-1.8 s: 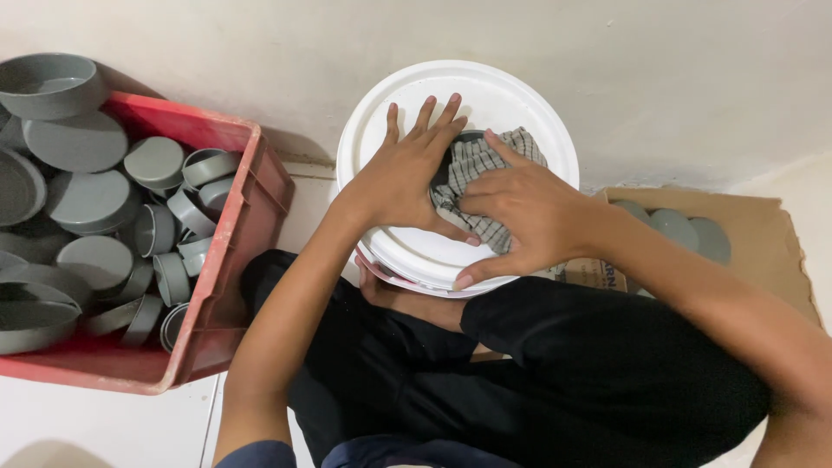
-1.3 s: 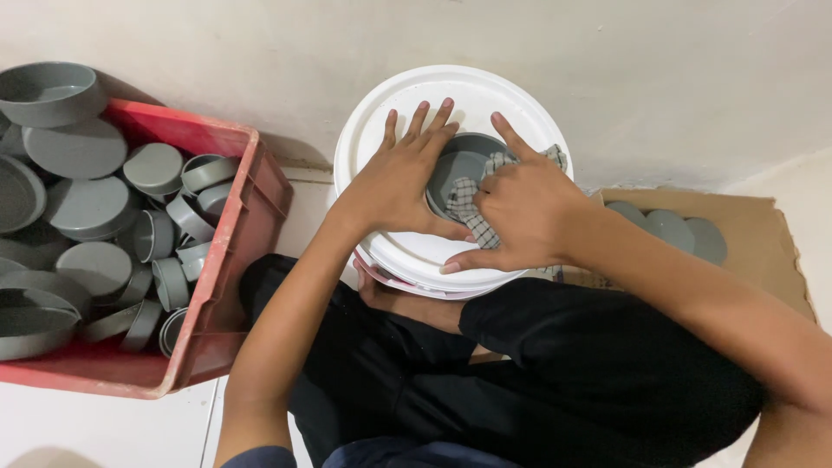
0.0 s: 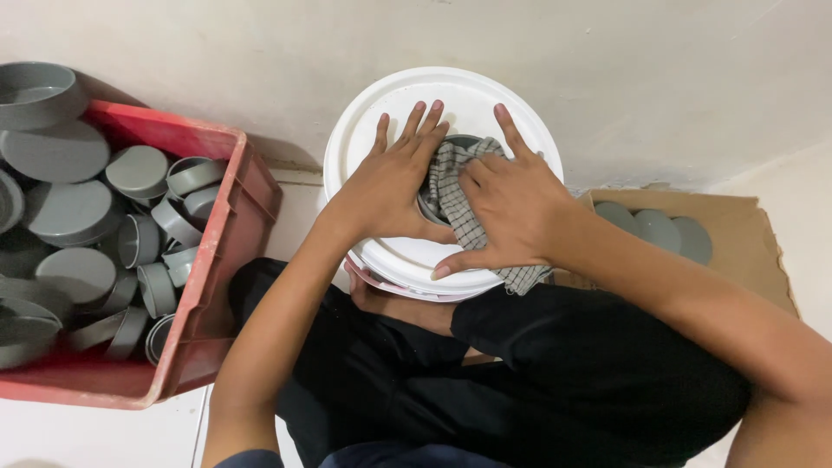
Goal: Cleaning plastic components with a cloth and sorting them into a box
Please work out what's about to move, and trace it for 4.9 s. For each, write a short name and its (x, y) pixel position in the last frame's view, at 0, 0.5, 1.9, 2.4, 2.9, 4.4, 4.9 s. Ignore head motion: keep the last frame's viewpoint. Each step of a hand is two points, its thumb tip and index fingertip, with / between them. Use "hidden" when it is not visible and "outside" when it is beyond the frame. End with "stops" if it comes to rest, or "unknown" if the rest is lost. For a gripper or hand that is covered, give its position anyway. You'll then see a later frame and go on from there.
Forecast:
checkered cloth: (486, 212) (490, 219) (524, 218) (541, 151) (525, 133) stops
left hand: (456, 241)/(449, 119) (449, 252)/(449, 121) (463, 250)/(451, 119) (465, 247)/(453, 119) (459, 253)/(446, 115) (454, 150)/(412, 168) (444, 208)/(419, 147)
right hand: (436, 280)/(482, 184) (435, 285)/(432, 205) (511, 204)/(488, 194) (495, 145)/(485, 84) (496, 253)/(487, 118) (513, 151)/(514, 151) (488, 206)/(487, 145)

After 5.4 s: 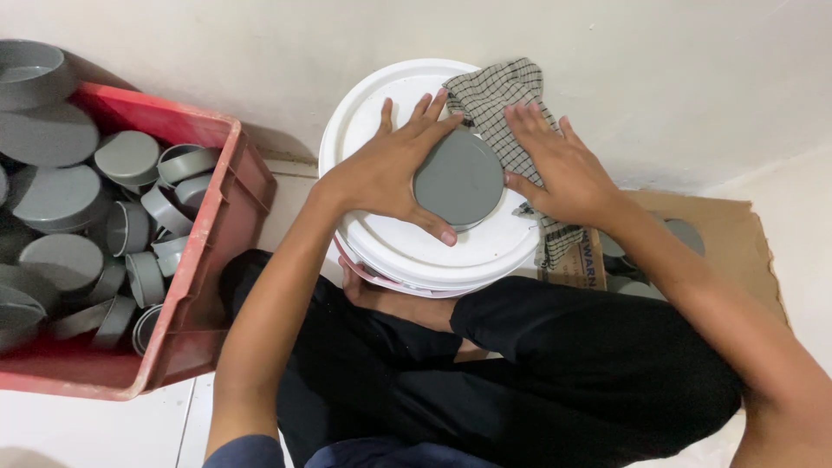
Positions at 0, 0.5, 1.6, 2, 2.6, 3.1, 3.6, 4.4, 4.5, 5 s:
checkered cloth: (517, 133) (530, 169) (508, 170) (503, 173) (501, 170) (501, 174) (502, 173) (509, 173) (513, 173) (517, 172)
left hand: (450, 248)/(462, 113) (457, 255)/(458, 139) (458, 251)/(450, 106) (454, 261)/(447, 117) (454, 259)/(449, 111) (452, 257)/(446, 112) stops
right hand: (502, 176)/(508, 110) (518, 215)/(507, 191) (457, 220)/(443, 163) (482, 188)/(471, 132) (464, 236)/(447, 161) (479, 214)/(450, 186) (467, 221)/(440, 183) (468, 206)/(442, 166) (468, 214)/(450, 156) (472, 208)/(453, 154)

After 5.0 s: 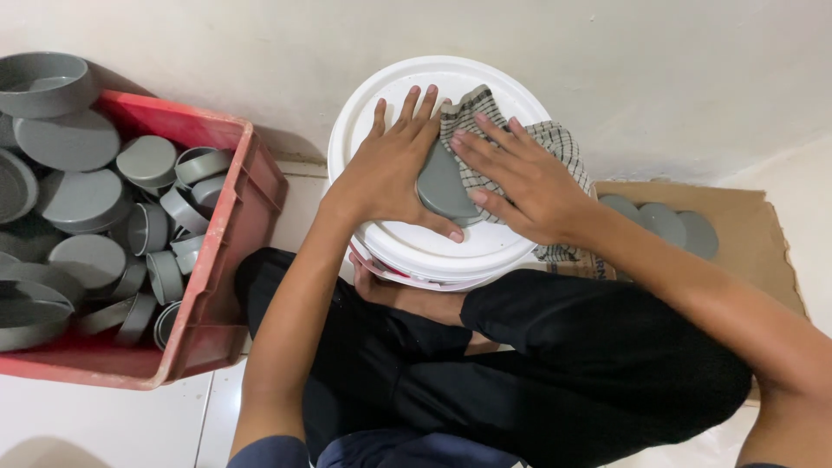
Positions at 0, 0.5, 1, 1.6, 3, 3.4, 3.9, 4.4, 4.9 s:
right hand: (475, 197)/(455, 145) (464, 220)/(448, 154) (461, 220)/(449, 153) (453, 245)/(430, 172) (447, 252)/(424, 184) (449, 252)/(426, 180) (450, 254)/(423, 186) (453, 245)/(427, 182) (455, 235)/(435, 167)

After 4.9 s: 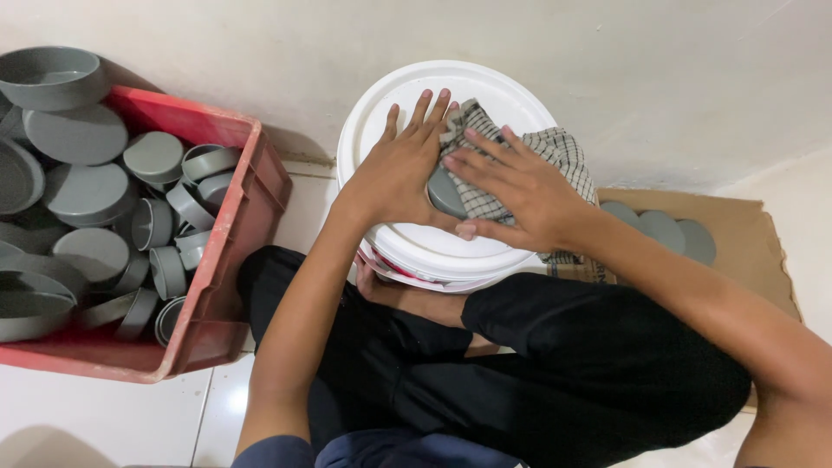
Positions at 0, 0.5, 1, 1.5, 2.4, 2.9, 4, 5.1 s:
right hand: (464, 234)/(446, 167) (467, 222)/(457, 156) (470, 224)/(451, 161) (463, 244)/(438, 180) (456, 250)/(437, 184) (462, 242)/(437, 186) (472, 218)/(457, 162) (478, 225)/(457, 185)

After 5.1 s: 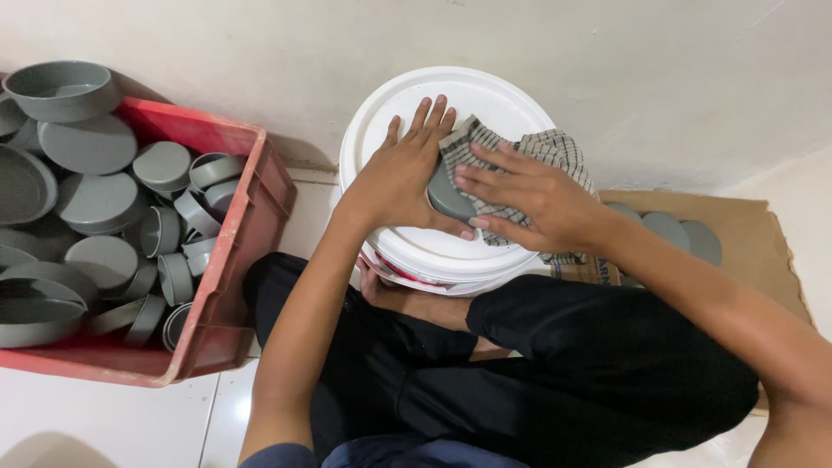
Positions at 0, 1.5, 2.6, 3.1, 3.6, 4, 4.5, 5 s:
right hand: (478, 225)/(456, 187) (507, 186)/(476, 163) (490, 254)/(487, 165) (478, 262)/(484, 161) (476, 258)/(481, 143) (477, 252)/(484, 142) (467, 241)/(474, 139) (472, 249)/(470, 145)

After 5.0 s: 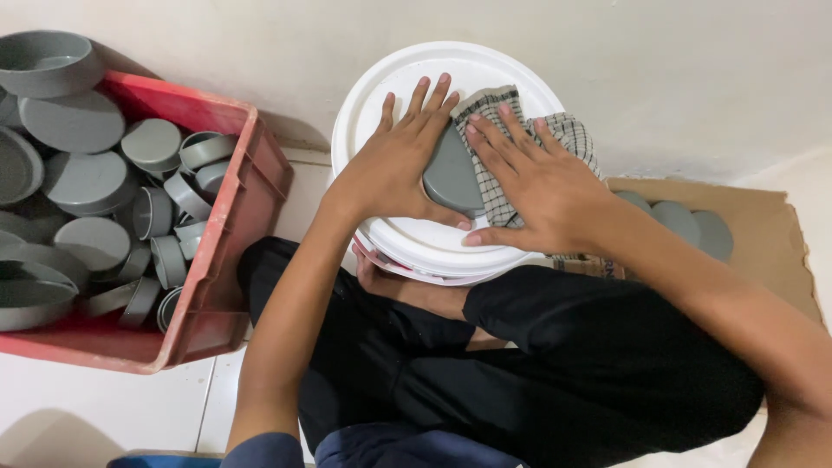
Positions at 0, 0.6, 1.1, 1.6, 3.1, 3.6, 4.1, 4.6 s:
round gray plastic cap: (464, 164) (466, 165) (450, 173) (446, 172) (783, 239) (745, 270) (734, 284) (789, 278)
checkered cloth: (524, 155) (527, 162) (542, 166) (555, 155) stops
left hand: (470, 233)/(460, 93) (469, 233)/(455, 91) (448, 245)/(438, 95) (439, 235)/(407, 109) (729, 269)/(769, 185) (711, 294)/(734, 228) (715, 307)/(718, 244) (783, 270)/(827, 186)
right hand: (468, 243)/(469, 129) (493, 248)/(478, 151) (497, 149)/(506, 76) (468, 229)/(478, 118) (754, 284)/outside (724, 306)/(780, 264) (714, 318)/(762, 282) (761, 281)/outside

